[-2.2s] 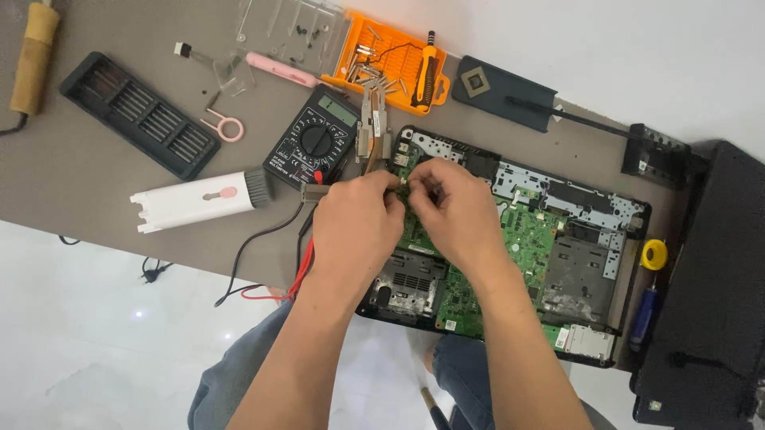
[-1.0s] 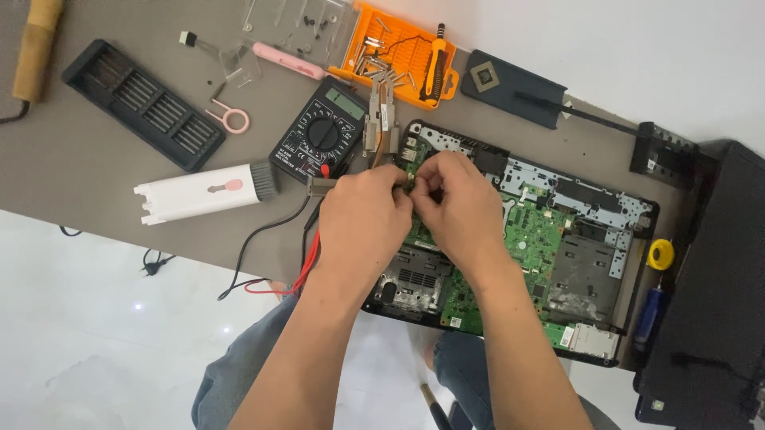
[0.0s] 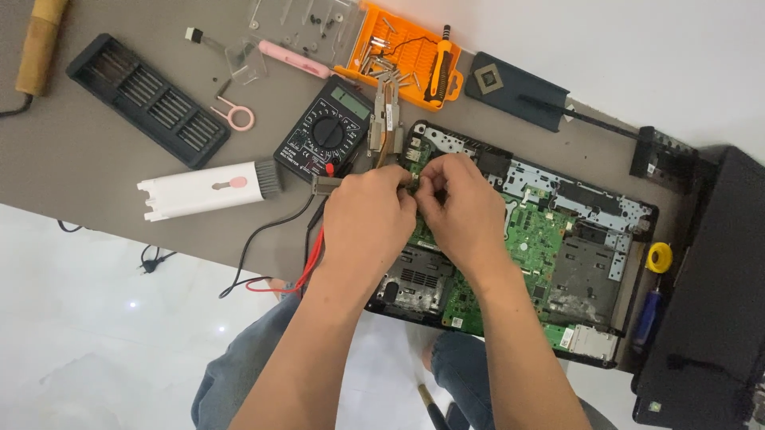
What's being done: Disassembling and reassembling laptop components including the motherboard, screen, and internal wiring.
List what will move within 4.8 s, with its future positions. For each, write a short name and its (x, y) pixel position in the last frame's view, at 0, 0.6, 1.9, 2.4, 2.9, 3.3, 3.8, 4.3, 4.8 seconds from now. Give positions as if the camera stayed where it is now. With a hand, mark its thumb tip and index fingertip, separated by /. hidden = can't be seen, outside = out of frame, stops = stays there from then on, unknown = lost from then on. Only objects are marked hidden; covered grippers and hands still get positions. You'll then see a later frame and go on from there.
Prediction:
black Dell laptop screen: (715, 289) (715, 289) (715, 289) (715, 289) (715, 289) (715, 289) (688, 275) (676, 272) (680, 279)
left hand: (394, 193)/(404, 181) (392, 193)/(402, 182) (397, 194)/(406, 182) (396, 196)/(407, 186) (412, 196)/(416, 185) (443, 197)/(442, 183) (717, 267)/(691, 235) (731, 245)/(659, 216) outside/(721, 245)
right hand: (430, 178)/(427, 184) (430, 175)/(428, 180) (427, 178)/(428, 186) (423, 177)/(424, 182) (435, 192)/(445, 178) (738, 419)/(727, 422) outside outside outside/(731, 429)

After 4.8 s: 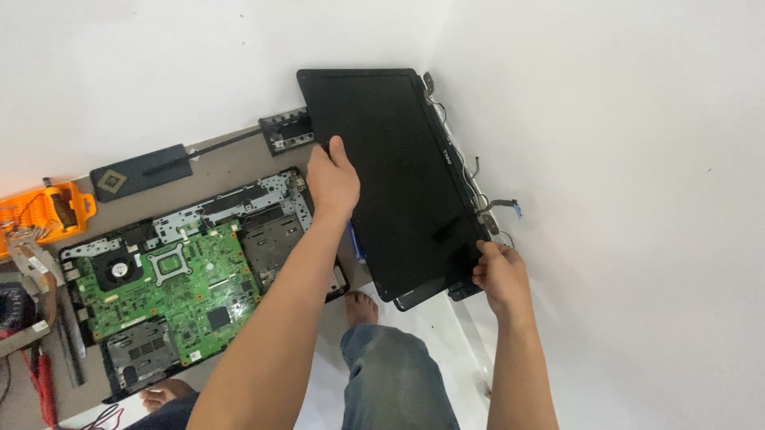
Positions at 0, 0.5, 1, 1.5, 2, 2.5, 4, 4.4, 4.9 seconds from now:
black Dell laptop screen: (394, 179) (329, 197) (252, 203) (225, 210) (217, 212) (241, 239) (201, 316) (197, 327) (208, 332)
black and silver laptop palmrest: (418, 295) (418, 295) (418, 295) (418, 295) (418, 295) (418, 295) (391, 190) (393, 193) (387, 185)
white and black antenna wires: (464, 161) (464, 161) (464, 161) (465, 164) (465, 169) (439, 192) (386, 275) stops
left hand: (332, 139)/(336, 156) (228, 164)/(244, 171) (120, 178)/(147, 184) (88, 180)/(112, 193) (97, 183)/(107, 197) (146, 221)/(157, 251) (83, 339)/(103, 361) (83, 345)/(98, 372) (92, 347)/(108, 368)
right hand: (478, 242)/(486, 246) (469, 269)/(458, 265) (418, 266)/(418, 259) (510, 190)/(515, 196) (518, 191)/(522, 191) (496, 196)/(493, 193) (487, 243)/(481, 242) (489, 242)/(485, 248) (489, 247)/(480, 244)

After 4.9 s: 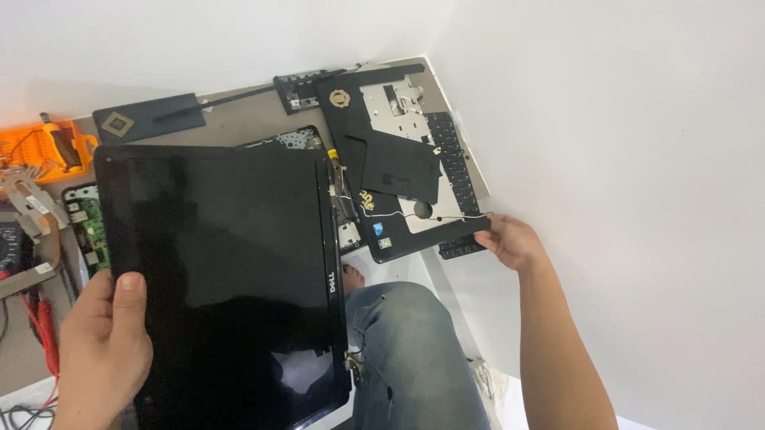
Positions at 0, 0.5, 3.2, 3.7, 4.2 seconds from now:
black Dell laptop screen: (227, 289) (219, 288) hidden hidden (98, 105)
white and black antenna wires: (406, 216) (406, 216) (205, 262) (220, 257) (225, 251)
right hand: (491, 222)/(483, 220) (482, 226)/(471, 219) (322, 303)/(309, 309) (329, 320)/(329, 323) (324, 315)/(323, 323)

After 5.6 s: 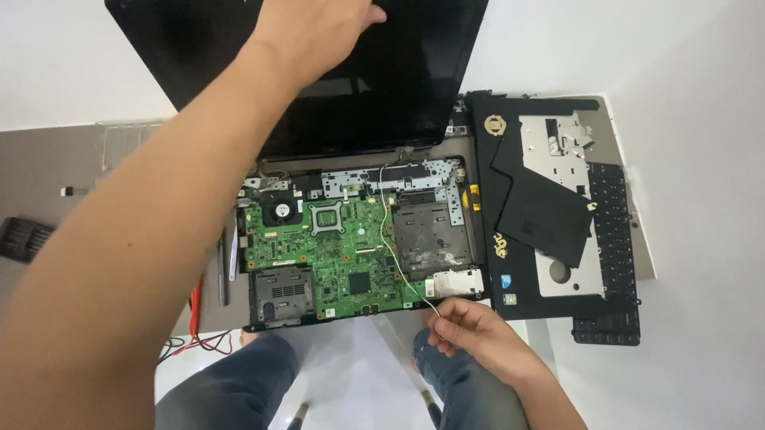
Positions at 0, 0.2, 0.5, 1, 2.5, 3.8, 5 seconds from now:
black Dell laptop screen: (329, 60) (321, 59) hidden hidden (310, 124) stops
white and black antenna wires: (386, 242) (382, 239) (383, 236) (385, 232) (319, 225) (318, 219) (316, 219)
left hand: (375, 7)/(354, 8) (357, 7)/outside unknown
right hand: (438, 322)/(433, 329) (438, 319)/(434, 323) (449, 307)/(444, 315) (459, 295)/(445, 297) (380, 254)/(378, 244) (367, 258)/(365, 259) (369, 250)/(366, 262)

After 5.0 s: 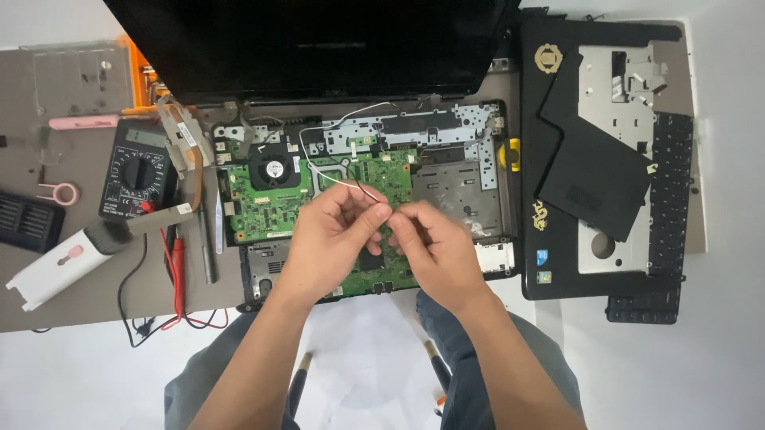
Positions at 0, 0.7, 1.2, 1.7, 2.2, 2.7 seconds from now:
white and black antenna wires: (329, 177) (336, 180) (328, 176) (336, 177) (332, 179) (299, 145)
left hand: (384, 210)/(385, 206) (401, 208)/(397, 204) (389, 197)/(386, 194) (397, 207)/(398, 196) (399, 204)/(394, 202) (359, 157)/(351, 165)
right hand: (398, 219)/(391, 231) (406, 220)/(396, 246) (427, 203)/(390, 229) (419, 203)/(406, 235) (406, 206)/(411, 237) (405, 196)/(388, 220)

